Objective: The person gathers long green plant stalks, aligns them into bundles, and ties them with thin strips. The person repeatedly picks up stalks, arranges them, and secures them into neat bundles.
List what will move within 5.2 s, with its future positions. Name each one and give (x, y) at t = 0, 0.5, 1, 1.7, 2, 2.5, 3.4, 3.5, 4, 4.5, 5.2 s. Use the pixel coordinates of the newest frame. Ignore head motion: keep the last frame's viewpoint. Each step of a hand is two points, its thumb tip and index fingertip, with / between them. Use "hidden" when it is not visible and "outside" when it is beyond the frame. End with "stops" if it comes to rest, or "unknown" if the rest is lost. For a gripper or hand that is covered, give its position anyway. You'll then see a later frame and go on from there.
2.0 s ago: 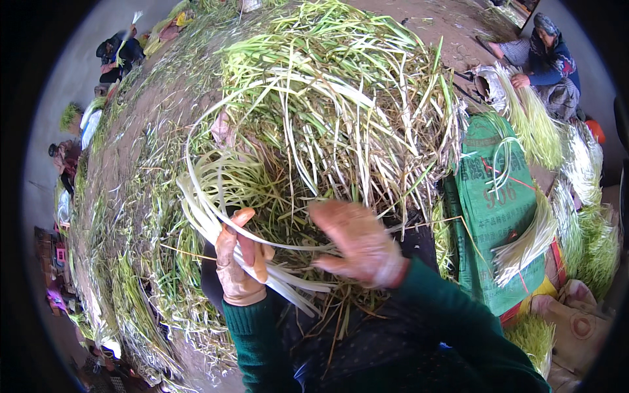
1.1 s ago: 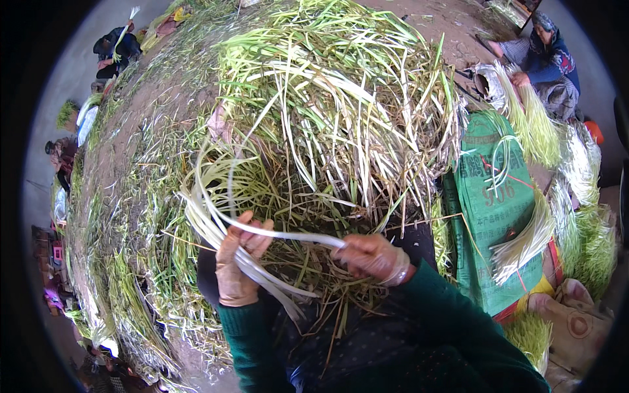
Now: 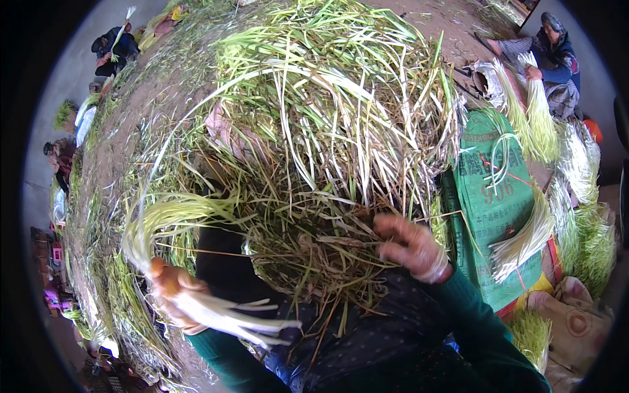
bundle of pale peeled stalks: (162, 282) (310, 206) (271, 210) (288, 216) (272, 215) (249, 218) (250, 215) (252, 212) (273, 214) stops
long pale green stalk: hidden (349, 152) (294, 181) (316, 186) (296, 193) (265, 187) (266, 184) (270, 184) (290, 188) stops
left hand: (162, 277)/(169, 265) (335, 212)/(339, 203) (285, 204)/(302, 203) (317, 216)/(318, 227) (294, 211)/(305, 212) (262, 208)/(280, 206) (260, 208)/(282, 205) (264, 208)/(286, 206) (286, 212)/(306, 212) stops
right hand: (383, 241)/(381, 222) (353, 213)/(351, 211) (391, 213)/(391, 214) (332, 214)/(333, 205) (363, 216)/(362, 216) (386, 216)/(386, 214) (370, 218)/(370, 217) (366, 220)/(366, 214) (318, 242)/(318, 242) (330, 239)/(333, 234) (357, 241)/(357, 232)

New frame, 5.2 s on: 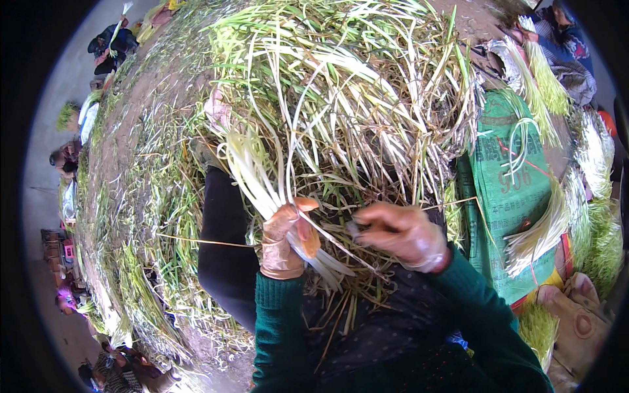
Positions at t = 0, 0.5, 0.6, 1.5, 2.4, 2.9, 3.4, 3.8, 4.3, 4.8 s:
bundle of pale peeled stalks: (275, 209) (281, 209) (287, 210) (215, 267) (212, 262) (224, 262) (236, 259) (255, 234) (244, 230) (216, 245)
long pale green stalk: (290, 175) (297, 180) (303, 179) (238, 182) (234, 188) (234, 192) hidden hidden hidden hidden
long leafy green stalk: hidden hidden hidden hidden hidden (320, 168) (267, 205) (279, 199) (267, 198) (225, 203)
left hand: (287, 206)/(310, 203) (299, 210)/(321, 209) (306, 211)/(327, 211) (232, 269)/(246, 251) (220, 266)/(240, 245) (234, 259)/(251, 247) (251, 256)/(263, 244) (283, 234)/(283, 221) (265, 224)/(278, 225) (221, 235)/(239, 231)
right hand: (364, 236)/(364, 225) (334, 236)/(335, 232) (341, 241)/(344, 236) (355, 206)/(357, 206) (337, 207)/(348, 209) (341, 209)/(339, 204) (308, 240)/(304, 241) (305, 240)/(302, 232) (325, 214)/(317, 219) (383, 205)/(390, 214)

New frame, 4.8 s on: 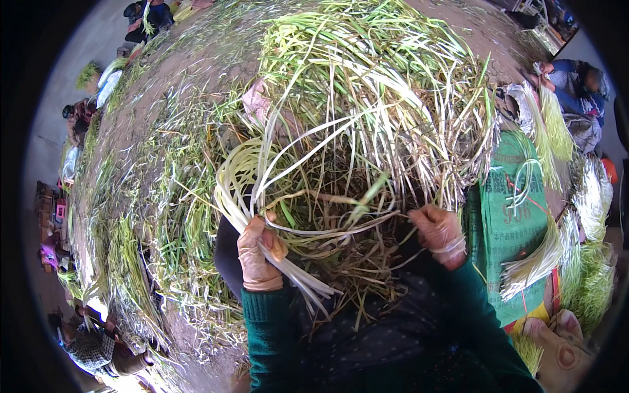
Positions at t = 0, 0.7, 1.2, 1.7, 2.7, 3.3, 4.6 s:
bundle of pale peeled stalks: (246, 226) (240, 234) (255, 229) (251, 227) (294, 242) (214, 242) (231, 230)
long leafy green stalk: (265, 187) (290, 160) (268, 227) hidden hidden hidden hidden
left hand: (254, 216)/(272, 216) (256, 222)/(269, 209) (266, 224)/(281, 223) (251, 221)/(275, 210) (296, 249)/(323, 239) (204, 246)/(215, 246) (227, 230)/(241, 218)
right hand: (410, 214)/(413, 223) (357, 210)/(356, 213) (358, 247)/(365, 246) (352, 246)/(351, 222) (353, 297)/(359, 290) (374, 271)/(368, 256) (396, 277)/(398, 274)

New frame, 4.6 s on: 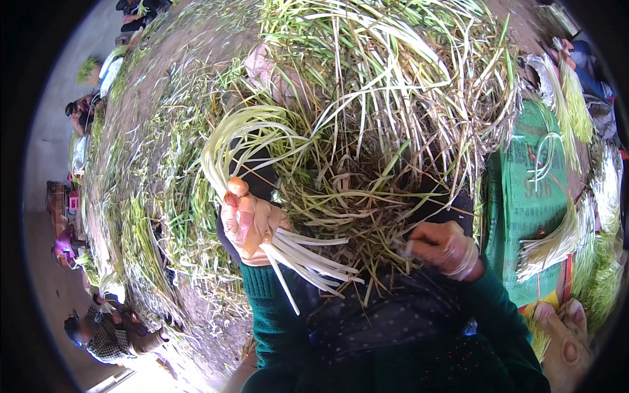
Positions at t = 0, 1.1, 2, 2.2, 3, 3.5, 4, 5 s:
bundle of pale peeled stalks: (228, 196) (198, 227) (247, 201) (247, 205) (285, 197) (311, 176) (303, 178) (295, 190)
long green stalk with white stem: hidden hidden hidden (462, 89) (362, 110) (351, 116) (328, 135) (319, 151)
left hand: (225, 197)/(238, 183) (179, 198)/(177, 199) (248, 194)/(268, 195) (252, 196)/(272, 192) (310, 196)/(330, 173) (342, 177)/(353, 175) (324, 167)/(347, 170) (315, 195)/(322, 195)
right hand: (411, 249)/(413, 245) (397, 246)/(389, 236) (450, 176)/(447, 172) (463, 151)/(464, 153) (379, 209)/(389, 202) (381, 180)/(384, 174) (417, 197)/(413, 193) (555, 97)/(545, 85)

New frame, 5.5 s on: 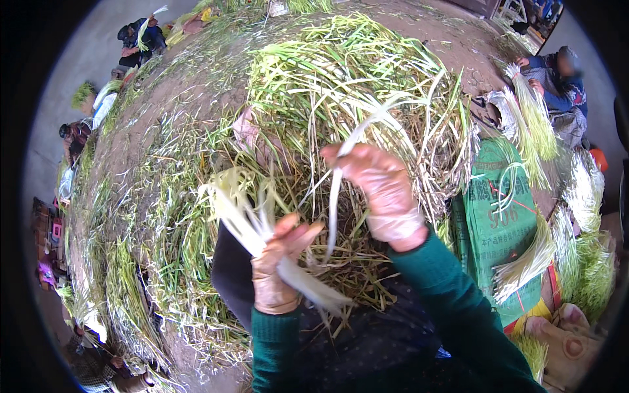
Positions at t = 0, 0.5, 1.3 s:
bundle of pale peeled stalks: (263, 248) (255, 250) (249, 255)
long green stalk with white stem: (275, 201) (263, 172) (236, 162)
pale leaf strip: (344, 152) (367, 90) hidden
left hand: (283, 242)/(285, 216) (246, 244)/(262, 240) (247, 240)/(268, 235)
right hand: (353, 164)/(348, 153) (319, 294)/(309, 299) (404, 171)/(405, 174)

